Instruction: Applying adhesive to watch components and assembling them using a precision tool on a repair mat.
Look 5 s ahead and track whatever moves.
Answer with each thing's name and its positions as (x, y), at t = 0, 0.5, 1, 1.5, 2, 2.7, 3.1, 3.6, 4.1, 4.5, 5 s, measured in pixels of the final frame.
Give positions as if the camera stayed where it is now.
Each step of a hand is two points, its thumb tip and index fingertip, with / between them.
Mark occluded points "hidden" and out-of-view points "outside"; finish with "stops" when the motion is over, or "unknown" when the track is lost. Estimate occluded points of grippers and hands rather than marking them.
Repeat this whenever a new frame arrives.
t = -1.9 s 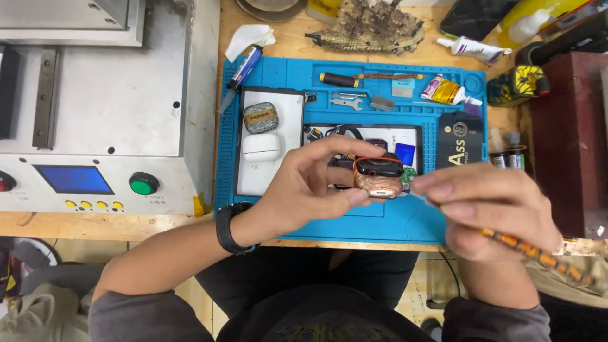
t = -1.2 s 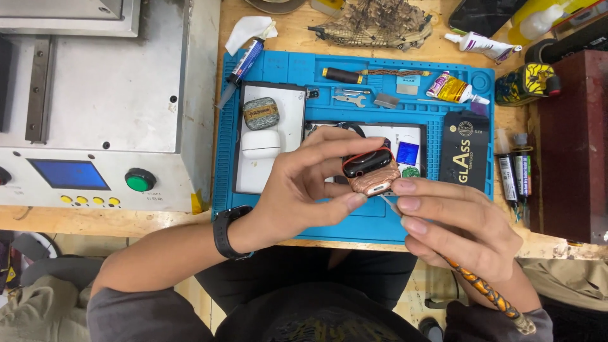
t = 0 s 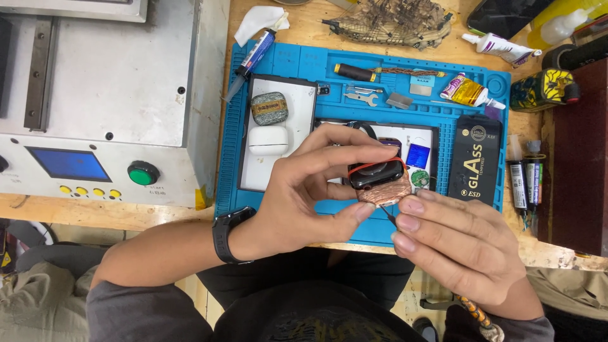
copper-colored case with black watch parts banded to it: (380, 181) (379, 180) (378, 177) (377, 176) (377, 176) (370, 160) (375, 166) (379, 170) (371, 169) (363, 161) (361, 162)
precision knife with orange patterned handle: (444, 276) (443, 276) (439, 274) (439, 273) (437, 271) (556, 264) (531, 121) (528, 127) (578, 186) (446, 255) (440, 255)
left hand: (374, 208)/(385, 154) (374, 205)/(383, 154) (375, 204)/(383, 153) (372, 201)/(382, 151) (371, 203)/(383, 155) (365, 176)/(373, 138) (370, 178)/(379, 143) (373, 185)/(383, 149) (368, 185)/(381, 138) (365, 184)/(372, 134) (363, 184)/(370, 135)
right hand: (399, 243)/(401, 235) (397, 239)/(398, 234) (390, 233)/(395, 233) (391, 228)/(396, 230) (390, 225)/(393, 230) (477, 195)/(492, 185) (490, 126)/(486, 128) (488, 141)/(488, 140) (513, 149)/(504, 142) (397, 219)/(399, 206) (390, 213)/(393, 205)

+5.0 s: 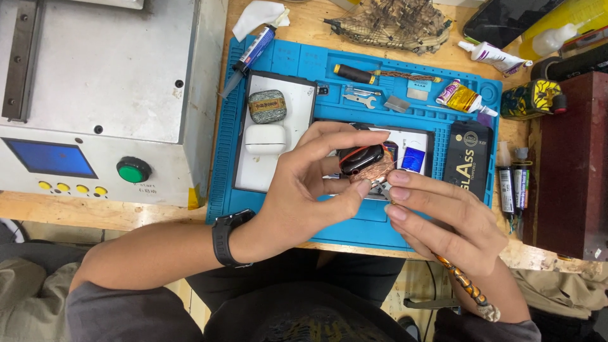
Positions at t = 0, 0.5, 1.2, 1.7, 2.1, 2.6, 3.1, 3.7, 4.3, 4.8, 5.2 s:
copper-colored case with black watch parts banded to it: (368, 164) (373, 171) (377, 176) (377, 179) (377, 181) (380, 187) (380, 188) (382, 188) (379, 187) stops
precision knife with orange patterned handle: (443, 258) (478, 220) (440, 221) (446, 222) (452, 220) (451, 224) (446, 226) stops
left hand: (369, 187)/(378, 137) (374, 191)/(387, 144) (380, 197)/(392, 148) (383, 197)/(393, 150) (381, 201)/(391, 153) (379, 203)/(393, 156) (381, 204)/(396, 157) (381, 207)/(397, 154) (381, 202)/(396, 157) stops
right hand: (392, 216)/(397, 208) (457, 198)/(450, 183) (397, 197)/(401, 188) (400, 201)/(405, 191) (398, 201)/(415, 191) (396, 209)/(413, 198) (393, 211)/(410, 202) (395, 211)/(412, 201) (392, 211)/(408, 202) stops

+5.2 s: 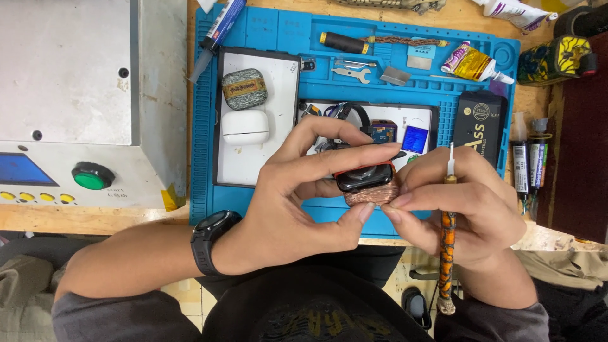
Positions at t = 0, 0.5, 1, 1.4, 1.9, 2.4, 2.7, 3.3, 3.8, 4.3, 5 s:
copper-colored case with black watch parts banded to it: (368, 183) (362, 168) (361, 166) (367, 176) (370, 183) (365, 183) (363, 184) (360, 181) (359, 181) (363, 188) (365, 196)
precision knife with orange patterned handle: (447, 229) (490, 211) (534, 198) (541, 177) (539, 177) (442, 322) (413, 293) (407, 287) (405, 285) (457, 291) (424, 255)
left hand: (371, 201)/(385, 149) (366, 189)/(378, 139) (367, 176)/(380, 140) (368, 187)/(388, 154) (368, 196)/(386, 159) (365, 197)/(388, 163) (365, 199)/(385, 164) (366, 196)/(383, 159) (366, 196)/(381, 159) (366, 206)/(386, 169) (370, 213)/(389, 176)
right hand: (384, 206)/(404, 198) (474, 209)/(442, 146) (510, 144)/(501, 155) (507, 138)/(493, 144) (505, 137)/(494, 138) (416, 284)/(420, 267) (390, 262)/(395, 243) (382, 247)/(386, 232) (382, 246)/(385, 230) (455, 321)/(470, 267) (386, 220)/(400, 208)

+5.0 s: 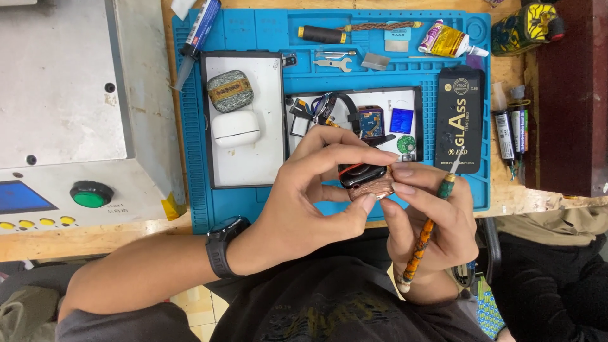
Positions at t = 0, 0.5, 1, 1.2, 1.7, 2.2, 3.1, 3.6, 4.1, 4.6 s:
copper-colored case with black watch parts banded to it: (367, 181) (366, 182) (366, 186) (366, 183) (361, 172) (357, 140) (376, 158) (369, 158) (363, 154) (361, 151)
precision knife with orange patterned handle: (428, 228) (427, 228) (435, 227) (433, 227) (431, 218) (442, 161) (461, 169) (448, 174) (440, 180) (437, 182)
left hand: (374, 195)/(388, 158) (377, 197)/(387, 163) (380, 197)/(388, 169) (380, 196)/(386, 164) (373, 192)/(375, 160) (363, 164)/(356, 119) (379, 185)/(373, 146) (373, 183)/(369, 150) (371, 180)/(365, 148) (370, 177)/(361, 144)
right hand: (389, 201)/(401, 187) (387, 204)/(402, 194) (399, 203)/(407, 198) (396, 203)/(404, 199) (391, 190)/(402, 183) (373, 148)/(382, 122) (394, 171)/(406, 152) (385, 178)/(396, 162) stops

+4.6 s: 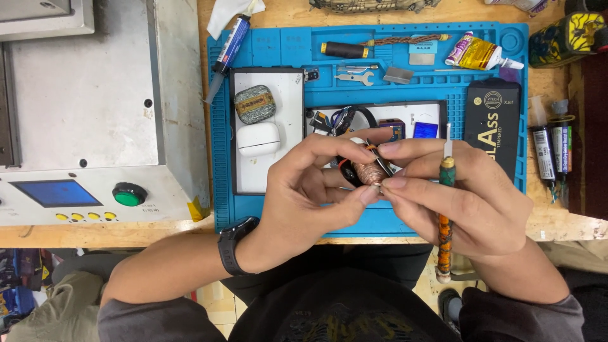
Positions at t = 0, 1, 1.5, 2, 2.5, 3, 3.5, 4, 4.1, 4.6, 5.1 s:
copper-colored case with black watch parts banded to it: (367, 168) (378, 161) (378, 161) (374, 166) (370, 164) (372, 164) (370, 164) stops
precision knife with orange patterned handle: (445, 203) (444, 211) (439, 214) (433, 220) (427, 218) (432, 221) (430, 217) (432, 219) (431, 220) (433, 216) (433, 214)
left hand: (374, 194)/(366, 162) (374, 186)/(363, 162) (374, 187)/(361, 161) (366, 186)/(358, 164) (364, 179)/(352, 162) stops
right hand: (389, 192)/(397, 181) (396, 185)/(393, 209) (398, 193)/(387, 199) (397, 200)/(389, 215) (395, 201)/(389, 203) (400, 204)/(386, 201) (400, 201)/(384, 184) (399, 198)/(392, 216) (396, 198)/(392, 216) (405, 207)/(380, 180) (392, 195)/(383, 206)

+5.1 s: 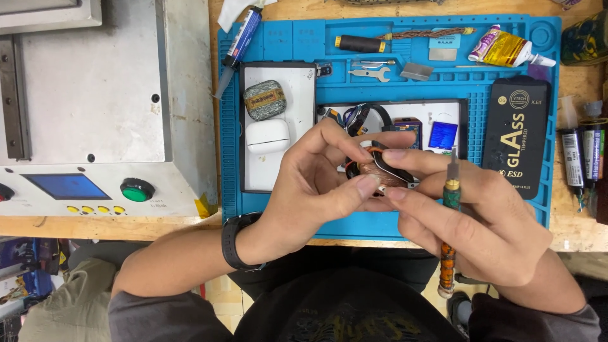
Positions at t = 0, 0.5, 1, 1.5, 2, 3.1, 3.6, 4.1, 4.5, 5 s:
copper-colored case with black watch parts banded to it: (378, 169) (377, 170) (381, 179) (372, 183) (369, 177) (367, 179) (367, 179) (368, 177) (371, 182) (376, 171)
precision knife with orange patterned handle: (449, 223) (449, 226) (466, 239) (459, 245) (448, 239) (440, 242) (441, 242) (451, 233) (477, 237) outside
left hand: (373, 182)/(363, 165) (375, 184)/(359, 167) (383, 217)/(372, 170) (372, 218)/(359, 180) (372, 209)/(358, 172) (367, 213)/(351, 177) (364, 211)/(351, 176) (368, 208)/(355, 172) (378, 216)/(367, 171) (374, 184)/(366, 146)
right hand: (406, 200)/(394, 212) (412, 218)/(400, 184) (405, 220)/(415, 204) (403, 223)/(406, 208) (397, 215)/(402, 193) (396, 222)/(399, 195) (399, 219)/(400, 197) (397, 205)/(406, 196) (449, 241)/(432, 195) outside

